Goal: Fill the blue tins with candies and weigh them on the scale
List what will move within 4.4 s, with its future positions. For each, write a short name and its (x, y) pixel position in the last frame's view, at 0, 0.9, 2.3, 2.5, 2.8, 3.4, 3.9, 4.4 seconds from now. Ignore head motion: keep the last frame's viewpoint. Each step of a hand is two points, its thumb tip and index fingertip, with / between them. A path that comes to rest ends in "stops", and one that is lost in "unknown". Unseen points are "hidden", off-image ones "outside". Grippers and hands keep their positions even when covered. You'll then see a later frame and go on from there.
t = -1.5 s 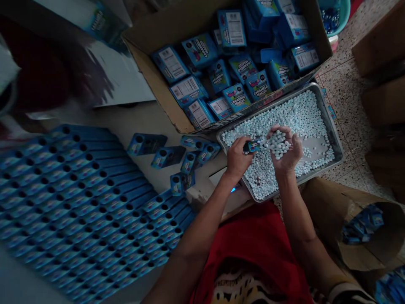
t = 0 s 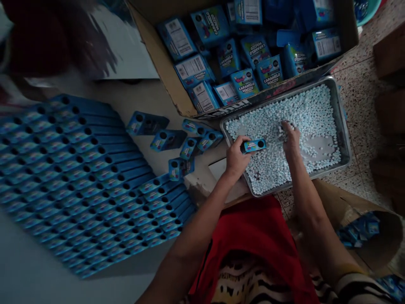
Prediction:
blue candy tin: (254, 146) (255, 144) (261, 148) (261, 150) (254, 146) (254, 151) (263, 145) (219, 172)
left hand: (252, 153)/(250, 142) (254, 149)/(255, 139) (261, 155)/(260, 146) (261, 154)/(259, 147) (254, 154)/(250, 145) (254, 160)/(250, 151) (262, 158)/(260, 149) (214, 186)/(204, 182)
right hand: (284, 122)/(282, 125) (286, 136)/(274, 146) (294, 130)/(278, 143) (292, 137)/(275, 146) (272, 165)/(270, 152) (282, 129)/(283, 138) (291, 123)/(294, 131) (275, 160)/(273, 155)

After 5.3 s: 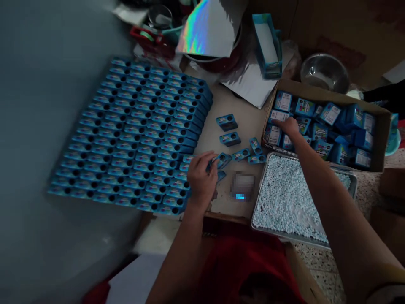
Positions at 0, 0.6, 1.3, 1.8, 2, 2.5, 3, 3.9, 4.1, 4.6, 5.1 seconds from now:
blue candy tin: (215, 171) (211, 181) stops
blue candy tin: (279, 117) (290, 172) (267, 181) (285, 184) (292, 185) (290, 189) (293, 191) (291, 190) (290, 190) (279, 185) (278, 190)
left hand: (216, 161)/(217, 158) (282, 189)/(274, 165) (272, 184)/(261, 176) unknown
right hand: (275, 120)/(285, 122) (281, 177)/(293, 174) (286, 174)/(284, 168) (304, 195)/(304, 186) (302, 190)/(299, 182) (325, 193)/(319, 195) (336, 191)/(322, 189) (340, 195)/(319, 194) (331, 193)/(312, 192) (278, 206)/(284, 191) (310, 180)/(304, 181)

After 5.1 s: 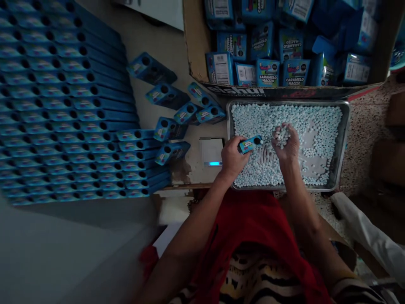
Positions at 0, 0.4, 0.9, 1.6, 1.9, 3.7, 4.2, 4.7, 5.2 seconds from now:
blue candy tin: (250, 144) (251, 148) (256, 151) (243, 151) (242, 153) (172, 172) (172, 172) (172, 172) (175, 174)
left hand: (249, 151)/(247, 142) (250, 151)/(251, 145) (247, 154)/(250, 145) (248, 156)/(241, 148) (246, 158)/(241, 149) unknown
right hand: (286, 122)/(281, 127) (293, 128)/(275, 135) (290, 140)/(278, 146) (276, 137)/(274, 133) (269, 152)/(266, 149) (225, 140)/(214, 136) (211, 177)/(202, 169) (208, 173)/(207, 164) (229, 161)/(229, 155)

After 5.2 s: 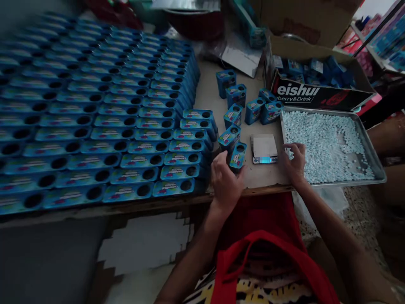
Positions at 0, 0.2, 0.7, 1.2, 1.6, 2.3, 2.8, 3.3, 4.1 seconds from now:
blue candy tin: (238, 157) (241, 151) (266, 139) (266, 139) (266, 139) (266, 139) (266, 139) (266, 139) (270, 137)
left hand: (242, 165)/(227, 153) (245, 154)/(238, 141) (258, 147)/(253, 129) (236, 159)/(236, 151) (244, 158)/(243, 150) (246, 161)/(245, 149) (244, 161)/(245, 149) (248, 151)/(247, 144) (266, 134)/(265, 132)
right hand: (283, 151)/(282, 146) (291, 150)/(290, 145) (295, 154)/(298, 135) (303, 149)/(301, 149) (316, 144)/(318, 144) (277, 133)/(276, 135) (277, 132)/(269, 133) (292, 124)/(289, 122) (295, 157)/(293, 156)

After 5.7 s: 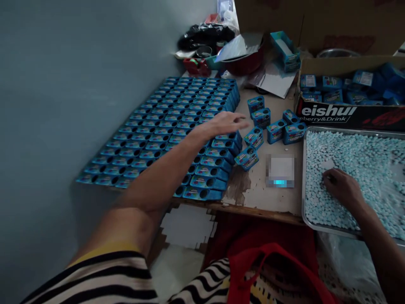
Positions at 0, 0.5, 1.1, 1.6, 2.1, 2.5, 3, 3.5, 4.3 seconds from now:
blue candy tin: (254, 138) (279, 139) (283, 162) (283, 162) (283, 162) (306, 166) (299, 156) (252, 115) (291, 165)
left hand: (247, 129)/(246, 122) (270, 139)/(283, 129) (245, 168)/(249, 157) (239, 169)/(244, 155) (266, 174)/(264, 153) (292, 163)/(300, 159) (295, 161)/(293, 151) (257, 119)/(249, 105) (289, 171)/(295, 158)
right hand: (325, 177)/(323, 176) (324, 174)/(325, 165) (286, 148)/(285, 152) (308, 180)/(308, 161) (325, 180)/(324, 181) (328, 164)/(318, 167) (327, 166)/(320, 165) (318, 169)/(316, 163) (311, 160)/(307, 159)

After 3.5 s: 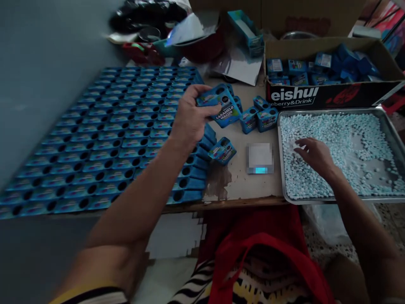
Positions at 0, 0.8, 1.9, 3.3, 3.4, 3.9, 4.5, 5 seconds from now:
blue candy tin: (222, 151) (222, 151) (261, 145) (259, 150) stops
blue candy tin: (219, 104) (267, 150) (198, 121) (192, 115) stops
left hand: (226, 108)/(214, 93) (267, 157)/(271, 143) (214, 124)/(211, 111) (261, 159)/(251, 140) (262, 160)/(252, 139) (256, 158)/(247, 138) (253, 156)/(245, 139) (248, 155)/(241, 138)
right hand: (294, 151)/(293, 146) (284, 142)/(281, 142) (262, 151)/(256, 140) (292, 151)/(297, 151) (284, 148)/(289, 147) (261, 144)/(266, 141) (266, 146)/(265, 145) (307, 145)/(311, 141)

